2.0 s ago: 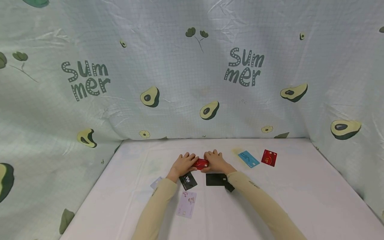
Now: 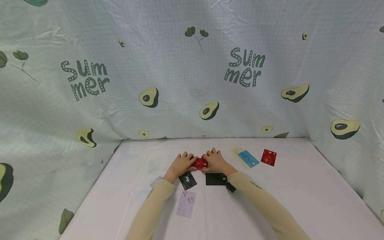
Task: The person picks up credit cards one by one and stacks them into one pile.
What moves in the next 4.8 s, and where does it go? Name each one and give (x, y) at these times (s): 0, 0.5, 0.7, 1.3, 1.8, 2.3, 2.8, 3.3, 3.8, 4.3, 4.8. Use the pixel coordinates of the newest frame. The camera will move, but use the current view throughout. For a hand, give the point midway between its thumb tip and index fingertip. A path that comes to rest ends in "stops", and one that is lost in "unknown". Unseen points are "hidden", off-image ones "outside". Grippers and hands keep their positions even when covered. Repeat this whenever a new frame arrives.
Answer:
red VIP card: (200, 163) (200, 164) (200, 164) (202, 167) (205, 169) (208, 172) (211, 175) (213, 178) (216, 179) stops
left hand: (195, 163) (195, 164) (195, 164) (197, 167) (199, 170) (202, 173) (203, 176) (206, 179) (208, 181) stops
right hand: (199, 165) (200, 165) (200, 166) (201, 168) (204, 170) (208, 173) (212, 175) (214, 178) (216, 179) (219, 179) (220, 179)

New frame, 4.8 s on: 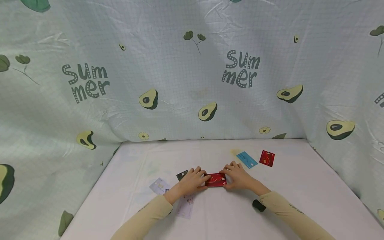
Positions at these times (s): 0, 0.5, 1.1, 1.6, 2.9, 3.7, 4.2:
right hand: (219, 180) (220, 180) (219, 180) (219, 181) (220, 181) (227, 180) (231, 181)

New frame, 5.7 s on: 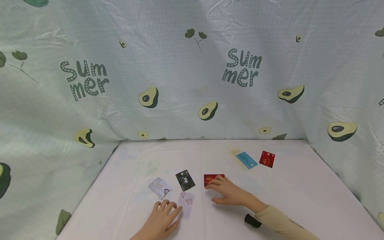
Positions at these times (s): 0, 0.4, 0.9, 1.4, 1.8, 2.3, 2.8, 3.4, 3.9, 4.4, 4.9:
left hand: (178, 215) (180, 226) (178, 222) (176, 218) (175, 219) (175, 218) (176, 216) stops
right hand: (206, 194) (195, 197) (186, 200) (185, 200) (185, 202) (187, 211) stops

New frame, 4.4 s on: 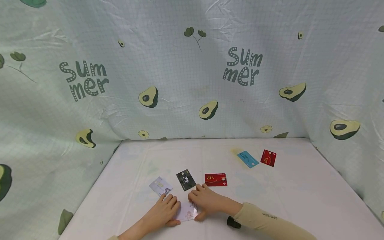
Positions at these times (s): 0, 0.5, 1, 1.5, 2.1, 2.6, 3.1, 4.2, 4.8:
lilac floral card: (187, 211) (187, 212) (187, 212) (188, 212) (191, 212) (197, 211) (203, 207) (213, 197) (215, 192)
left hand: (178, 214) (179, 213) (180, 214) (180, 213) (183, 213) (188, 213) (194, 209) (204, 199) (207, 192)
right hand: (191, 211) (191, 212) (191, 213) (192, 212) (196, 212) (201, 211) (207, 207) (217, 197) (220, 191)

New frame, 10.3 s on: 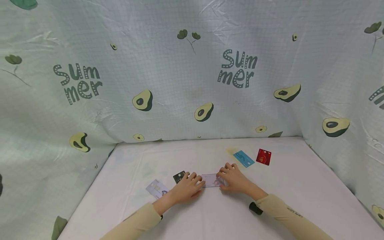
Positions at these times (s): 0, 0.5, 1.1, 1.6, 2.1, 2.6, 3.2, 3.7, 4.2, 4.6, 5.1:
black VIP card with white lettering: (179, 177) (179, 177) (179, 177) (179, 177) (179, 177) (183, 180) (183, 181) (183, 184) stops
left hand: (201, 187) (194, 190) (184, 190) (174, 184) (174, 177) (179, 175) (179, 178) (177, 183) stops
right hand: (215, 182) (210, 183) (205, 185) (197, 185) (191, 183) (186, 184) (186, 187) (187, 186) (187, 184) stops

